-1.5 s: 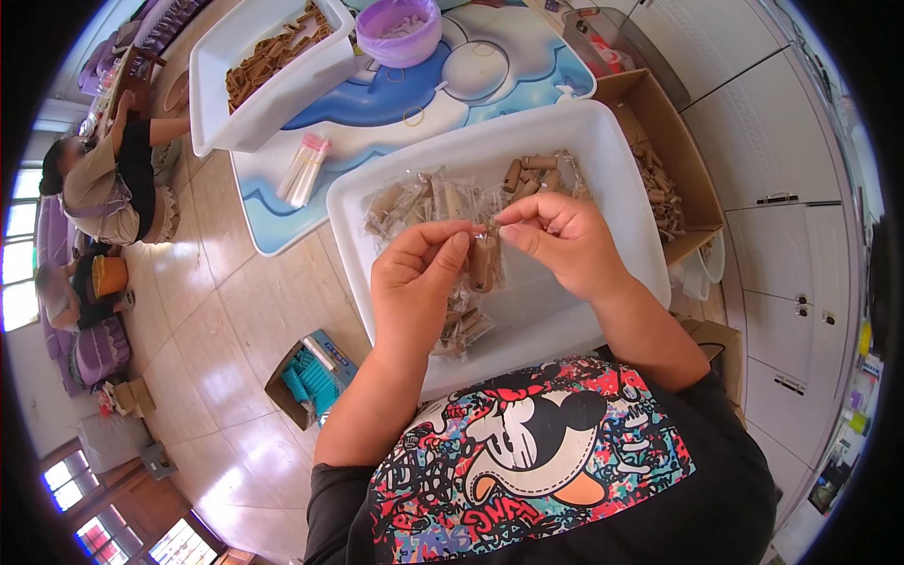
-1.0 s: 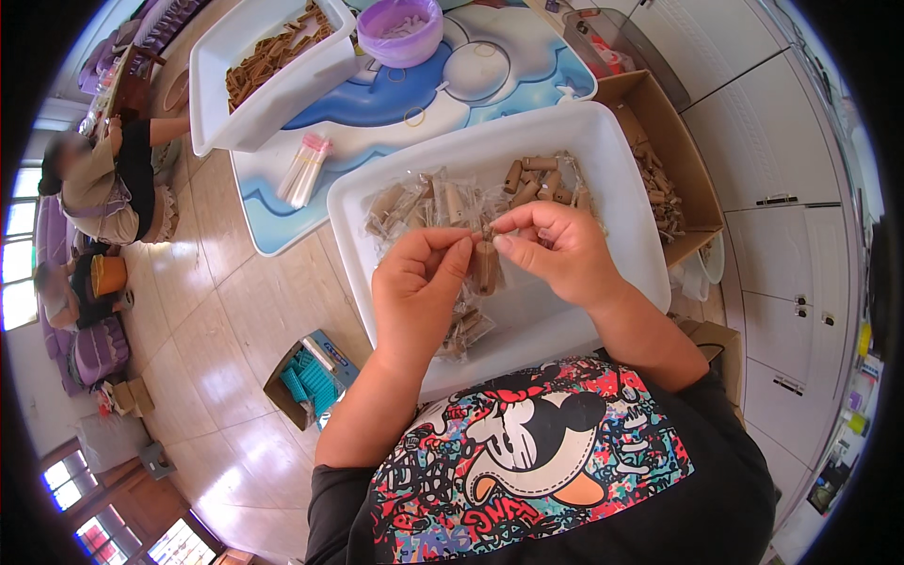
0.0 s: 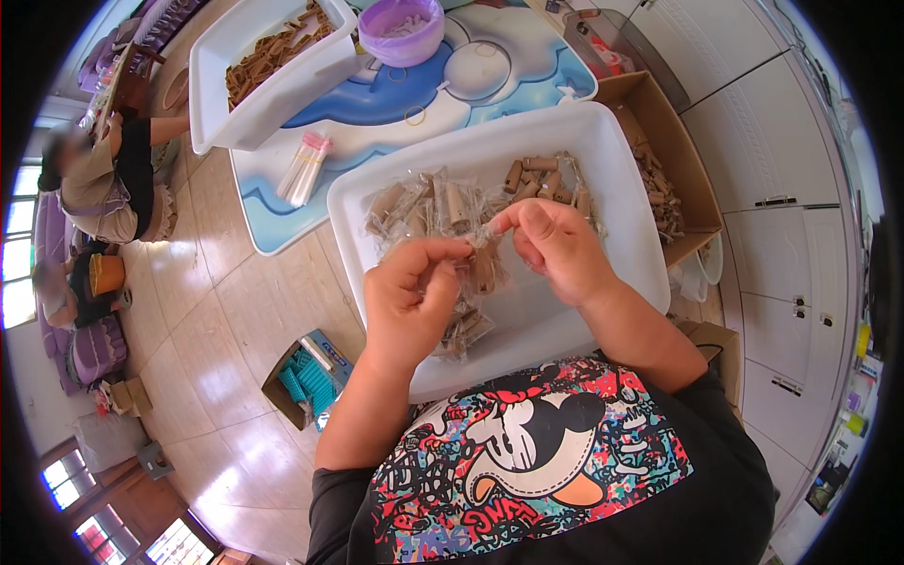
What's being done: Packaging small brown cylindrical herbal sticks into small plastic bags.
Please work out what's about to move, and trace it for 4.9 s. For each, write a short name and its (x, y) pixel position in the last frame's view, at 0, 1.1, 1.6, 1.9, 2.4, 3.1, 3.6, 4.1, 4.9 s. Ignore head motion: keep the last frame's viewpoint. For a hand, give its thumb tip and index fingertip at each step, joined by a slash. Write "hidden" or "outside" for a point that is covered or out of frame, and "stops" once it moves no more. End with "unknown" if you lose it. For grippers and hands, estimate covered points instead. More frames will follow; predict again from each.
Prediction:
brown cylindrical herbal stick: hidden hidden hidden (559, 185) (532, 265) (499, 248) (502, 235) (525, 217) (514, 223)
left hand: (447, 261)/(461, 252) (508, 218)/(513, 203) (584, 201)/(560, 189) (581, 190)/(566, 185) (532, 253)/(541, 235) (487, 235)/(500, 234) (496, 259)/(500, 213) (290, 175)/(255, 170) (267, 221)/(268, 220)
right hand: (521, 208)/(499, 230) (664, 167)/(639, 192) (646, 180)/(630, 183) (648, 180)/(632, 169) (584, 180)/(558, 185) (527, 260)/(527, 257) (526, 240)/(514, 214) (544, 222)/(534, 202) (533, 234)/(524, 207)

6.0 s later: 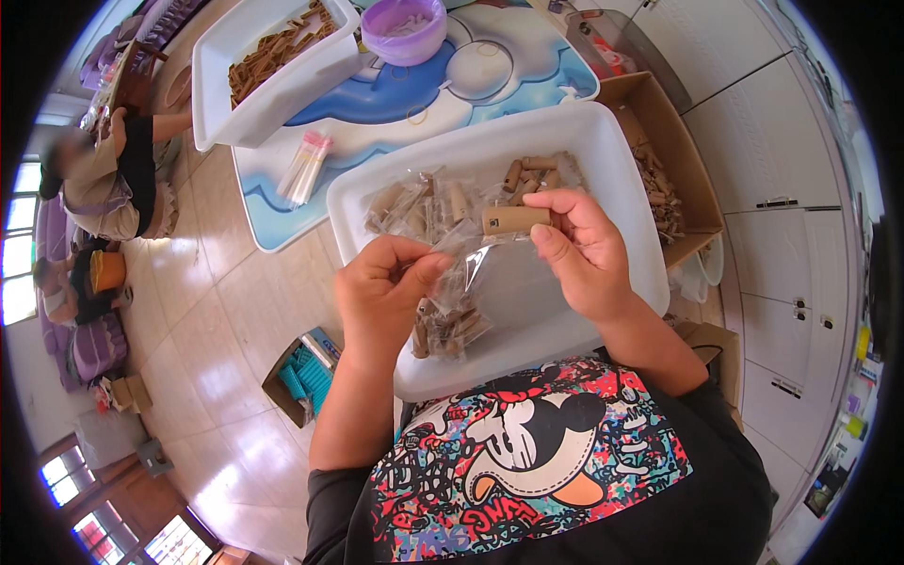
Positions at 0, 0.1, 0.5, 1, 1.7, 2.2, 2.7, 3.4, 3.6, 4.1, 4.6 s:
brown cylindrical herbal stick: (516, 219) (504, 231) (488, 266) (473, 281) (495, 283) (476, 270) (487, 275) (471, 279) (478, 276) hidden hidden
small clear plastic bag: (458, 264) (463, 261) (473, 279) (471, 285) (493, 286) (479, 264) (490, 271) (472, 270) (478, 271) hidden hidden
left hand: (442, 259)/(432, 258) (444, 257)/(431, 254) (486, 282)/(486, 262) (469, 246)/(482, 239) (491, 269)/(498, 258) (450, 245)/(456, 232) (446, 249)/(457, 238) (454, 267)/(452, 257) (453, 266)/(454, 256) (408, 223)/(399, 194) (491, 218)/(484, 198)
right hand: (538, 231)/(530, 200) (529, 238)/(520, 210) (507, 268)/(492, 246) (501, 273)/(495, 256) (489, 237)/(499, 236) (522, 219)/(511, 219) (510, 228)/(504, 232) (488, 235)/(493, 240) (490, 240)/(497, 242) (572, 171)/(559, 176) (700, 235)/(693, 243)

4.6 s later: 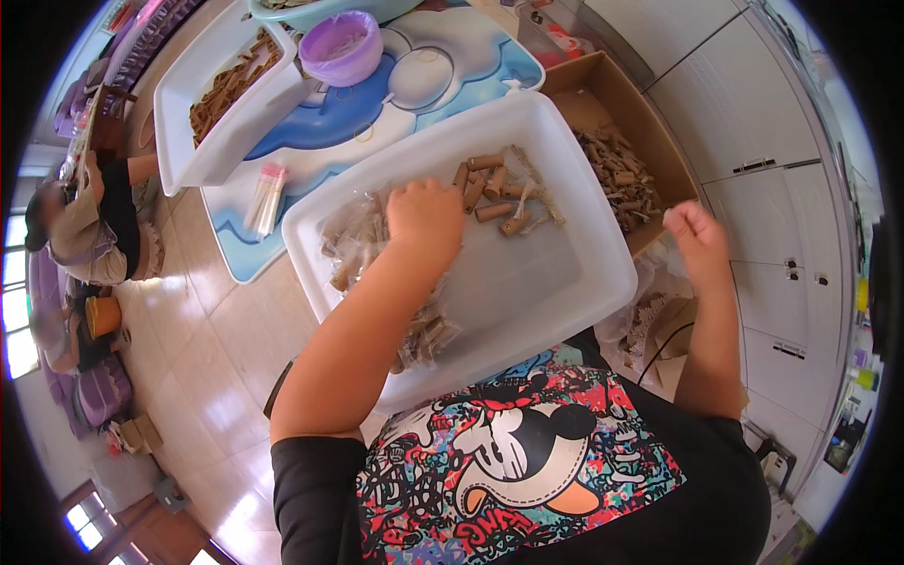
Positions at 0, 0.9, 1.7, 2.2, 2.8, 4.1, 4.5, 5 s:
brown cylindrical herbal stick: (473, 191) (484, 179) (463, 209) (467, 215) (490, 202) (440, 248) (446, 276) (435, 284)
small clear plastic bag: hidden hidden hidden hidden hidden (412, 266) (441, 293) (439, 287)
left hand: (453, 224)/(444, 204) (487, 195)/(470, 179) (471, 218)/(460, 195) (445, 213)/(454, 207) (251, 193)/(225, 202) (406, 272)/(400, 261) (446, 291)/(458, 284) (431, 264)/(435, 236)
right hand: (671, 211)/(666, 221) (671, 223)/(682, 197) (528, 200)/(536, 190) (499, 246)/(495, 216) (498, 220)/(503, 190) (464, 254)/(460, 225) (466, 277)/(449, 254) (453, 263)/(444, 250)

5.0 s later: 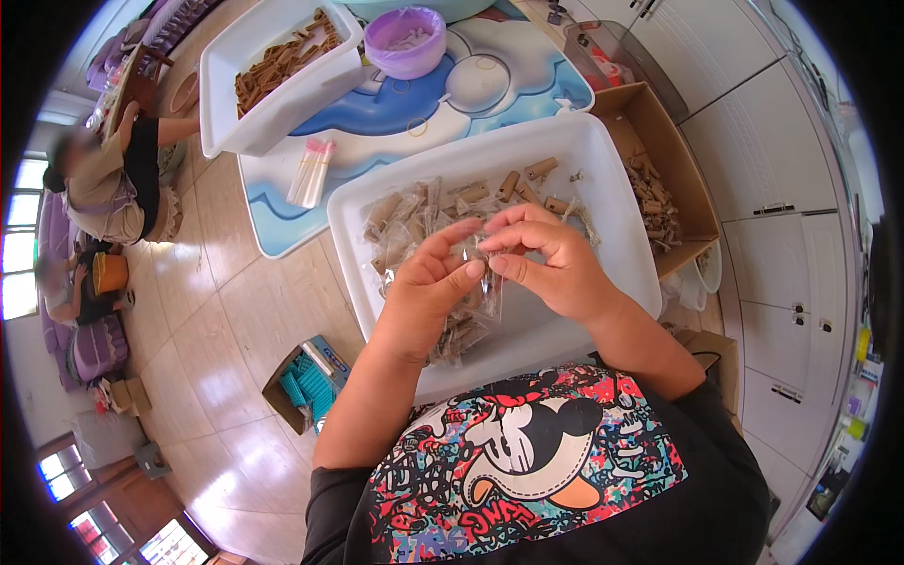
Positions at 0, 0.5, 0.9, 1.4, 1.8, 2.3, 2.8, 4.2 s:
left hand: (478, 259)/(482, 235) (472, 250)/(485, 232) (500, 262)/(511, 247) (455, 246)/(464, 228) (458, 251)/(466, 237) (456, 266)/(466, 256) (506, 230)/(491, 218) (526, 226)/(524, 199)
right hand: (500, 261)/(492, 248) (502, 242)/(499, 225) (498, 235)/(511, 238) (533, 212)/(518, 210) (508, 240)/(501, 235) (498, 239)/(491, 252) (613, 165)/(597, 180) (560, 218)/(549, 216)

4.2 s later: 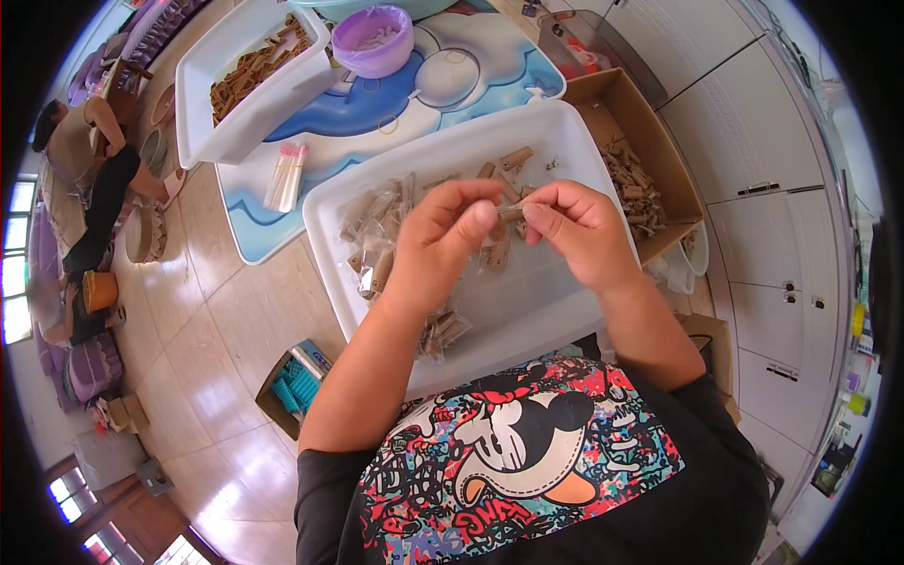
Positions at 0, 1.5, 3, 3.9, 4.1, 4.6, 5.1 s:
brown cylindrical herbal stick: (494, 229) (491, 227) (488, 204) (461, 252) (446, 262) (450, 253) (458, 272)
small clear plastic bag: hidden (281, 189) (429, 253) (449, 269) (454, 257) (459, 234) (463, 269)
left hand: (496, 218)/(493, 191) (282, 199)/(264, 212) (397, 256)/(401, 261) (451, 275)/(455, 257) (443, 267)/(447, 245) (444, 251)/(440, 227) (447, 235)/(454, 225)
right hand: (531, 207)/(521, 207) (505, 233)/(502, 213) (510, 221)/(510, 191) (489, 252)/(482, 231) (479, 245)/(480, 223) (480, 237)/(481, 228) (476, 244)/(476, 240)

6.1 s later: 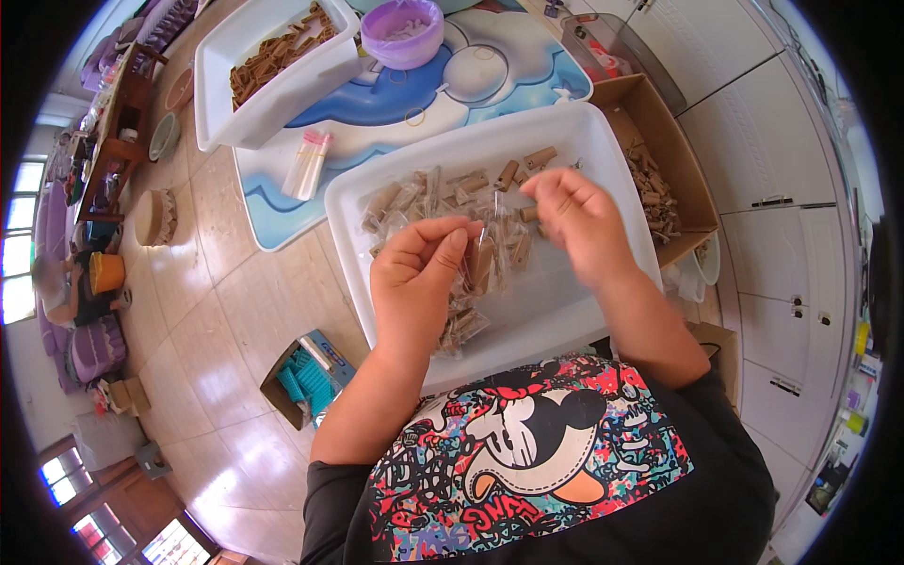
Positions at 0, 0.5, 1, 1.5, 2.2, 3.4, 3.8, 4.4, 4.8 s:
brown cylindrical herbal stick: hidden hidden hidden hidden hidden (571, 205) (566, 196) (555, 220) (587, 172)
left hand: (457, 235)/(463, 222) (464, 239)/(467, 229) (452, 255)/(468, 246) (423, 250)/(419, 237) (544, 237)/(532, 218) (556, 202)/(559, 207) (553, 198)/(548, 197) (544, 223)/(541, 209) (508, 198)/(500, 195)
right hand: (552, 179)/(536, 184) (515, 216)/(511, 216) (503, 220)/(500, 227) (580, 173)/(563, 179) (617, 171)/(599, 170) (612, 207)/(618, 203) (618, 210)/(619, 211) (578, 219)/(564, 207) (605, 178)/(594, 168)

